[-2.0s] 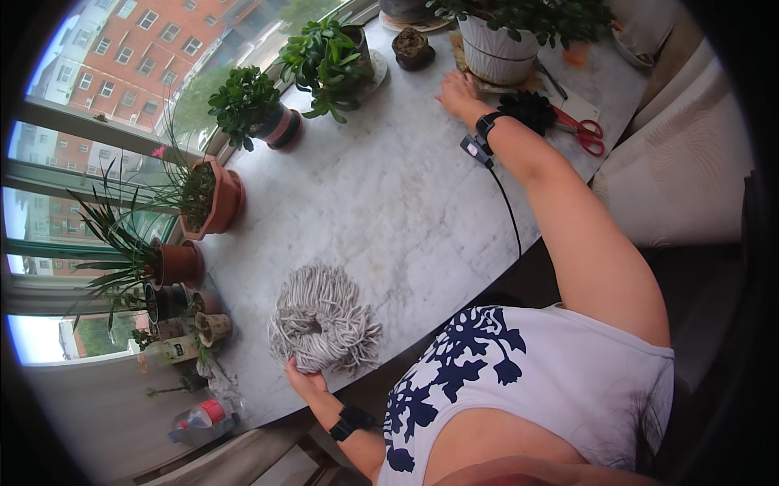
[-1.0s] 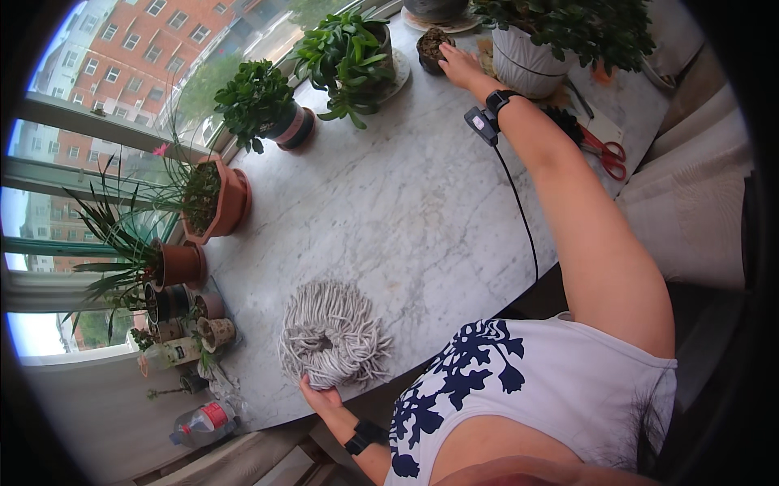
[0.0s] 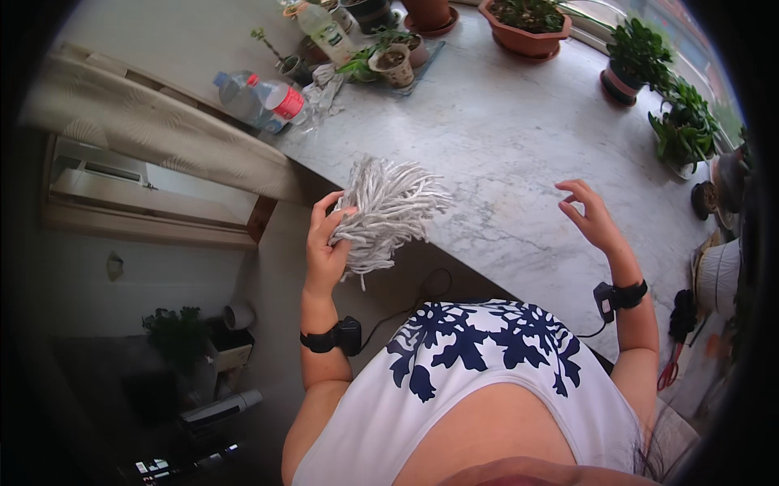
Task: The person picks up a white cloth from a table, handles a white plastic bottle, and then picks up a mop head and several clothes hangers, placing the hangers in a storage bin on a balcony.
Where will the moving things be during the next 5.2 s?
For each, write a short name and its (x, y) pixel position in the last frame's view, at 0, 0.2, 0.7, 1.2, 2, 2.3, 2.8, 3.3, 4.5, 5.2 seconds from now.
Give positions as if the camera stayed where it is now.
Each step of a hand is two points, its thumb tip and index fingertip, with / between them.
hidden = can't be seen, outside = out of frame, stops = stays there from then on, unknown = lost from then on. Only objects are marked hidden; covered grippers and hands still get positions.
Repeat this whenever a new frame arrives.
gray string mop head with orange ring: (385, 214) (339, 237) (292, 270) (260, 244) (227, 184) (221, 176) (193, 153) (193, 140) (215, 62) (215, 62)
left hand: (348, 239)/(356, 214) (305, 262)/(310, 250) (256, 282)/(260, 280) (227, 253)/(222, 239) (189, 262)/(190, 260) (183, 233)/(183, 232) (184, 219)/(185, 219) (182, 214)/(184, 213) (125, 172)/(126, 168) (129, 181)/(129, 178)
right hand: (564, 205)/(561, 189) (472, 201)/(468, 183) (274, 269)/(266, 251) (253, 230)/(250, 226) (212, 179)/(213, 176) (206, 169)/(207, 167) (183, 145)/(177, 142) (185, 140)/(184, 136) (193, 136)/(197, 138) (209, 141)/(212, 144)

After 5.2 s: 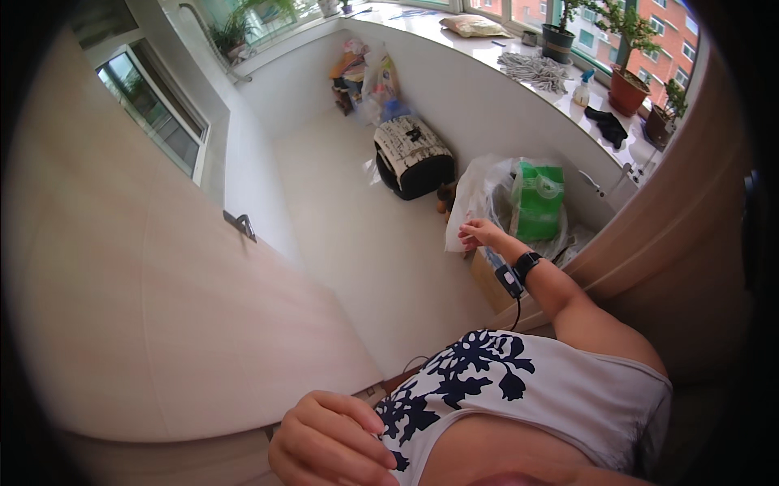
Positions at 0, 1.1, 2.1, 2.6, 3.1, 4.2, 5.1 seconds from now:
left hand: outside (222, 188)/(233, 177) (228, 119)/(233, 121) (250, 87)/(254, 88) (270, 73)/(274, 74) (346, 69)/(351, 75) (353, 73)/(355, 74)
right hand: (463, 225)/(461, 232) (421, 172)/(420, 177) (367, 110)/(368, 114) (350, 91)/(352, 95) (355, 69)/(358, 72) (361, 68)/(368, 68) (363, 65)/(367, 63)

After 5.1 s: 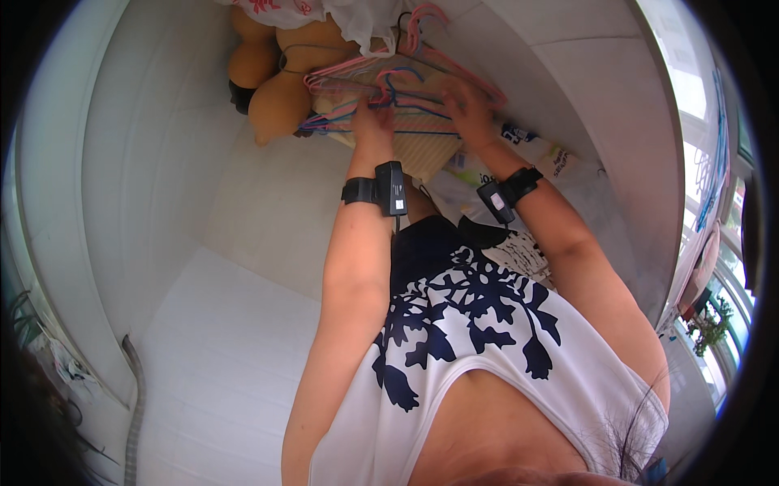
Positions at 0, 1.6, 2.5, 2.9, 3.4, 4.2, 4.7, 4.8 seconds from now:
bundle of pink and blue hangers: (399, 97) (364, 179) (405, 273) (530, 317) (605, 321) (634, 322) stops
pale pink wire hanger: hidden hidden (721, 152) (719, 150) (736, 214) (722, 347) (664, 332) (666, 331)
left hand: (364, 95)/(371, 94) (310, 163)/(338, 144) (280, 301)/(311, 263) (464, 407)/(521, 352) (671, 357)/(672, 309) (716, 329)/(733, 238) (641, 417)/(713, 292) (638, 419)/(713, 292)
right hand: (439, 102)/(444, 77) (392, 216)/(366, 196) (728, 122)/(726, 130) (723, 133)/(715, 131) unknown

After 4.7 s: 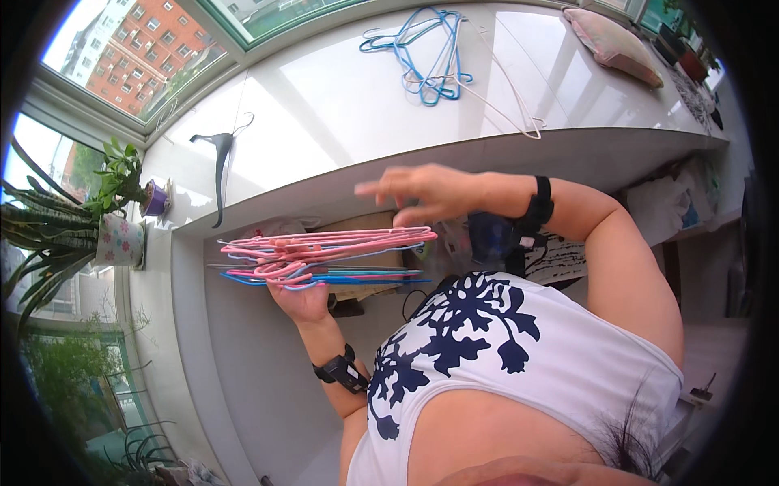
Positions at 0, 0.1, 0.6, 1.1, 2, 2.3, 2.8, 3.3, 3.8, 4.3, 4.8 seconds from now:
bundle of pink and blue hangers: (323, 256) (325, 255) (329, 259) (332, 261) (328, 279) (321, 278) (324, 272) (323, 272) (322, 282) (320, 279) (315, 283)
white wire hanger: (502, 91) (502, 91) (507, 55) (547, 42) (293, 262) (295, 266) (296, 257) (296, 256) (295, 265) (292, 265) (282, 272)
bunch of blue wire hangers: (426, 53) (426, 53) (426, 53) (426, 53) (426, 53) (426, 53) (439, 44) (436, 49) (433, 53) (431, 50) (410, 55)
left hand: (266, 274)/(270, 238) (268, 275)/(271, 237) (268, 264)/(277, 228) (268, 267)/(278, 232) (276, 282)/(281, 248) (272, 295)/(274, 257) (272, 280)/(278, 249) (273, 285)/(277, 254) (274, 292)/(277, 263) (271, 290)/(278, 260) (270, 289)/(277, 256)
right hand: (398, 222)/(369, 196) (415, 133)/(402, 96) (516, 56)/(507, 57) (552, 4)/(559, 10) (333, 250)/(324, 249) (392, 99)/(390, 85) (427, 55)/(435, 50) (438, 56)/(441, 51) (444, 60)/(445, 51) (417, 72)/(431, 67) (413, 69)/(406, 65)

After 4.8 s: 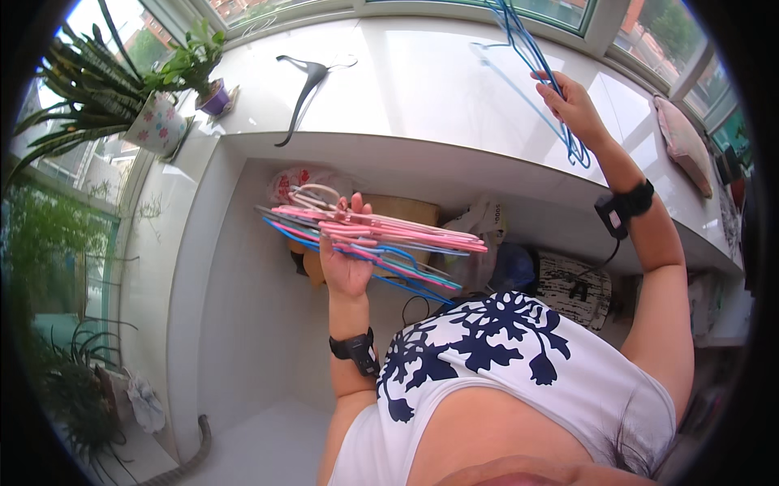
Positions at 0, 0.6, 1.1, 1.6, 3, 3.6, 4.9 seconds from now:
bundle of pink and blue hangers: (371, 241) (336, 276) (330, 303) (329, 322) (379, 232) (388, 246) (401, 244)
white wire hanger: (353, 214) (316, 254) hidden hidden hidden hidden hidden
bunch of blue wire hangers: (543, 75) (331, 245) (314, 281) (319, 300) (389, 208) (389, 224) (398, 229)
black plastic hanger: (314, 74) (314, 74) (314, 74) (364, 108) (459, 244) (455, 234) (418, 206)
left hand: (323, 228)/(342, 199) (286, 277)/(315, 232) (288, 314)/(299, 279) (285, 331)/(294, 302) (352, 225)/(362, 212) (362, 242)/(385, 237) (366, 238)/(382, 225)
right hand: (541, 87)/(532, 81) (349, 245)/(350, 242) (316, 172)/(311, 160) (346, 102)/(341, 88) (489, 268)/(486, 259) (484, 257)/(483, 249) (470, 220)/(467, 203)

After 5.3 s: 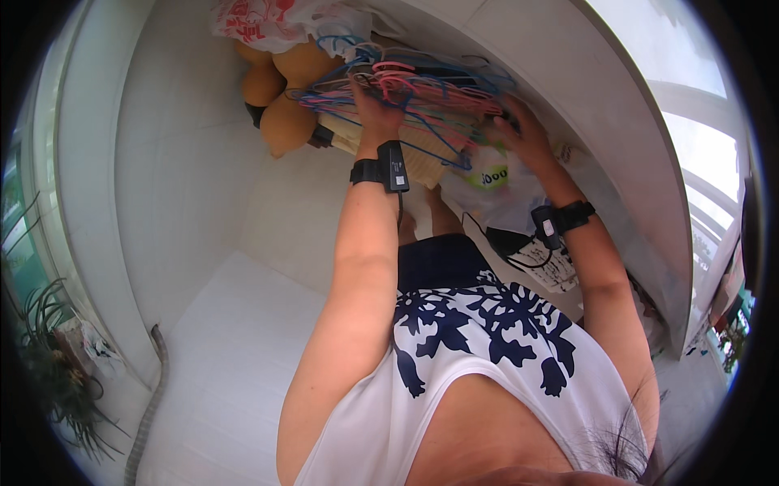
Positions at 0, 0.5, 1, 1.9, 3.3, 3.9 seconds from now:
bundle of pink and blue hangers: (402, 100) (404, 110) (402, 109) (400, 95) (398, 81) (472, 120)
bunch of blue wire hangers: (411, 67) (418, 69) (423, 68) (416, 52) (411, 48) hidden
left hand: (349, 78)/(375, 68) (348, 93)/(366, 79) (355, 102)/(366, 104) (378, 95)/(380, 92) (364, 85)/(365, 82) (451, 95)/(463, 99)
right hand: (500, 122)/(506, 97) (463, 224)/(459, 212) (450, 187)/(451, 175) (493, 244)/(497, 237) (495, 240)/(498, 234) (517, 315)/(521, 313)

